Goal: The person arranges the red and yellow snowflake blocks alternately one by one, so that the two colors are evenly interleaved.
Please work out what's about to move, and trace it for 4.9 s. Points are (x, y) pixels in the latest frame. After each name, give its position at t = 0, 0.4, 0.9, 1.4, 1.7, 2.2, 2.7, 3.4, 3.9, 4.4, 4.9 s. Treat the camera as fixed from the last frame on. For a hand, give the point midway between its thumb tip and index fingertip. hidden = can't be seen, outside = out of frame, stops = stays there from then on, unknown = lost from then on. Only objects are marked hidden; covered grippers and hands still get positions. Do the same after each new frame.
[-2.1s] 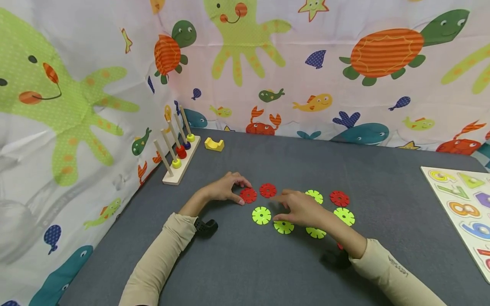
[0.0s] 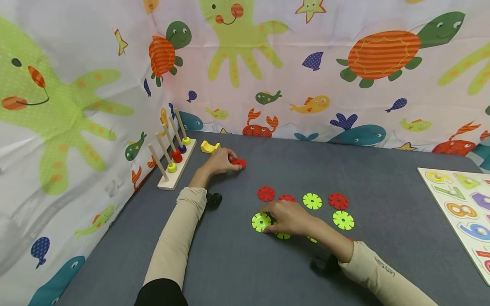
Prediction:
yellow snowflake block: (261, 222) (260, 223) (261, 224) (265, 176) (260, 162) (258, 167) stops
left hand: (241, 164) (241, 165) (241, 164) (241, 164) (240, 164) (240, 165) (241, 165) (243, 162) (258, 164) stops
right hand: (262, 222) (260, 223) (260, 225) (265, 179) (261, 163) (259, 165) (254, 165) (263, 161) (268, 184) (267, 193) (268, 193)

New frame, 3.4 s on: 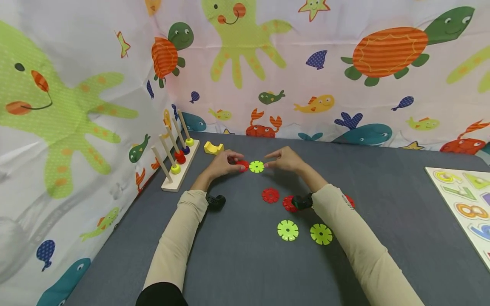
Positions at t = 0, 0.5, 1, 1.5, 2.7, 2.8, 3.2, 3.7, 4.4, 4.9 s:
red snowflake block: (270, 196) (270, 196) (270, 196) (271, 195) (278, 164) (280, 166) (276, 168) stops
left hand: (247, 162) (261, 165) (261, 167) (261, 167) (260, 167) (260, 168) (260, 167) (261, 167) (270, 166) (276, 168)
right hand: (266, 162) (272, 184) (271, 194) (272, 194) (280, 164) (282, 165) (278, 167) (274, 167) (292, 166) (316, 196)

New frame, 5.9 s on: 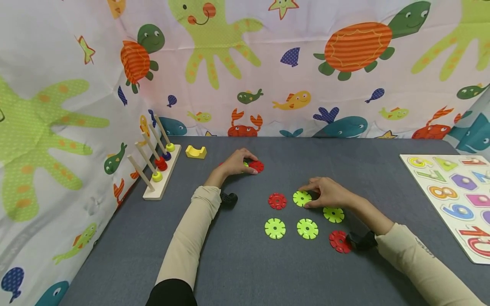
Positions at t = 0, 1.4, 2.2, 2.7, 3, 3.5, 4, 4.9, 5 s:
yellow snowflake block: (302, 198) (273, 166) stops
red snowflake block: (277, 201) (277, 201) (277, 201) (277, 201) (277, 201) (277, 201) (279, 203) (293, 169) (292, 169)
left hand: (259, 167) (258, 167) (260, 166) (270, 166) stops
right hand: (302, 199) (273, 166) (272, 165) (284, 167) (284, 186) (277, 200) (278, 202) (292, 169) (292, 169)

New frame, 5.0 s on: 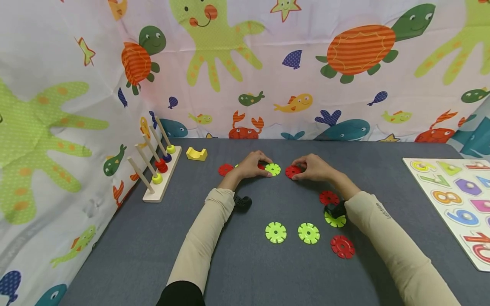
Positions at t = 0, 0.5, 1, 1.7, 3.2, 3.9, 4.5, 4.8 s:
yellow snowflake block: (276, 232) (276, 232) (276, 232) (276, 232) (285, 208) (308, 170) (305, 170) (304, 171)
left hand: (273, 169) (274, 169) (274, 169) (285, 169) stops
right hand: (293, 172) (290, 170) (288, 170) (283, 200) (285, 208) (308, 170) stops

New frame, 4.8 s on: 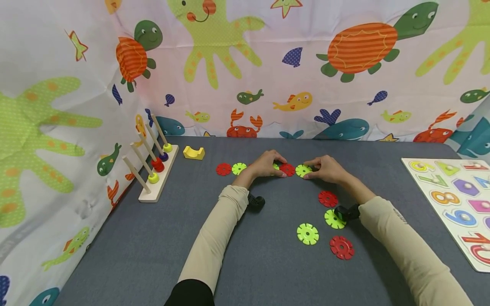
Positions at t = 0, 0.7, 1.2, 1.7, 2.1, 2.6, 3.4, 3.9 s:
red snowflake block: (328, 199) (328, 199) (329, 199) (329, 198) (329, 197) (326, 173) stops
left hand: (287, 169) (302, 170) (306, 171) stops
right hand: (304, 170) (326, 184) (328, 196) (328, 197) (328, 196) (325, 173) (321, 172) (322, 180)

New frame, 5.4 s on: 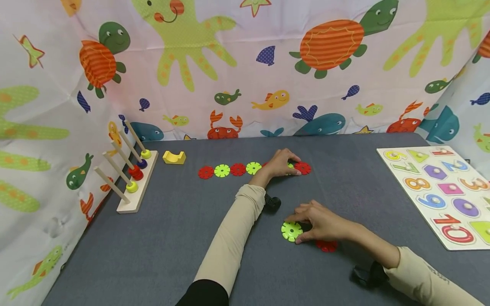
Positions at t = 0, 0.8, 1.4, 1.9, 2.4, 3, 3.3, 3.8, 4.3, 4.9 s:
yellow snowflake block: (292, 230) (321, 167) stops
red snowflake block: (327, 245) (327, 245) (327, 245) (327, 245) (327, 245) (326, 240) (326, 240) (328, 241) (342, 177) (336, 169)
left hand: (302, 167) (302, 167) (302, 167) (302, 167) (316, 167) stops
right hand: (290, 232) (320, 167) (318, 168) (318, 167) (322, 191) (323, 237) (325, 239) (326, 239) (340, 178) (335, 168)

